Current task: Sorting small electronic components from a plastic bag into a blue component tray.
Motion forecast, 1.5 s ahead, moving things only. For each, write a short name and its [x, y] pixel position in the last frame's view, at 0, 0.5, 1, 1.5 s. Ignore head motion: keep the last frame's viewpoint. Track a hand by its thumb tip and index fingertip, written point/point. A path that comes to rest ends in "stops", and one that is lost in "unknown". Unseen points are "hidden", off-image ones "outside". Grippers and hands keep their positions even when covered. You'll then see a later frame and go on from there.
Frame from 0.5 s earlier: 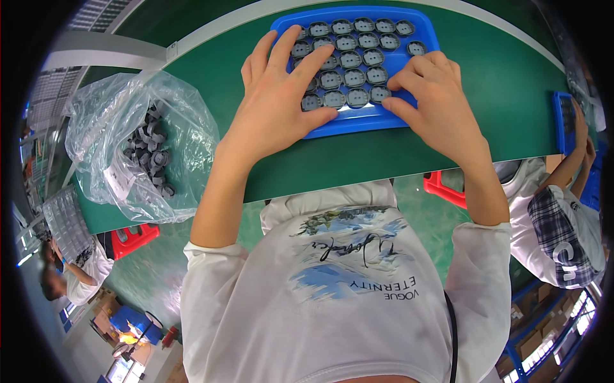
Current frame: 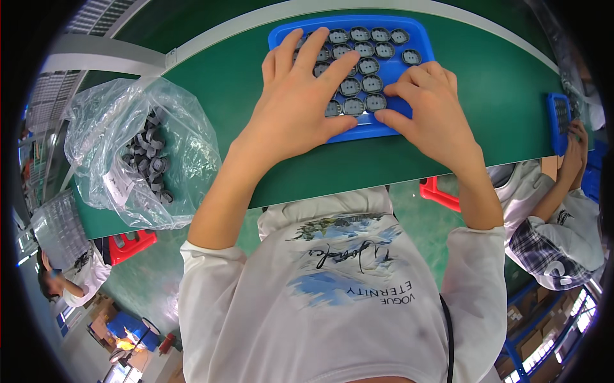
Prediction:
left hand: [340, 115]/[358, 57] [340, 114]/[357, 63] [349, 114]/[359, 67] [373, 113]/[375, 44]
right hand: [385, 113]/[392, 93] [379, 108]/[390, 80] [374, 101]/[386, 71] [400, 84]/[404, 56]

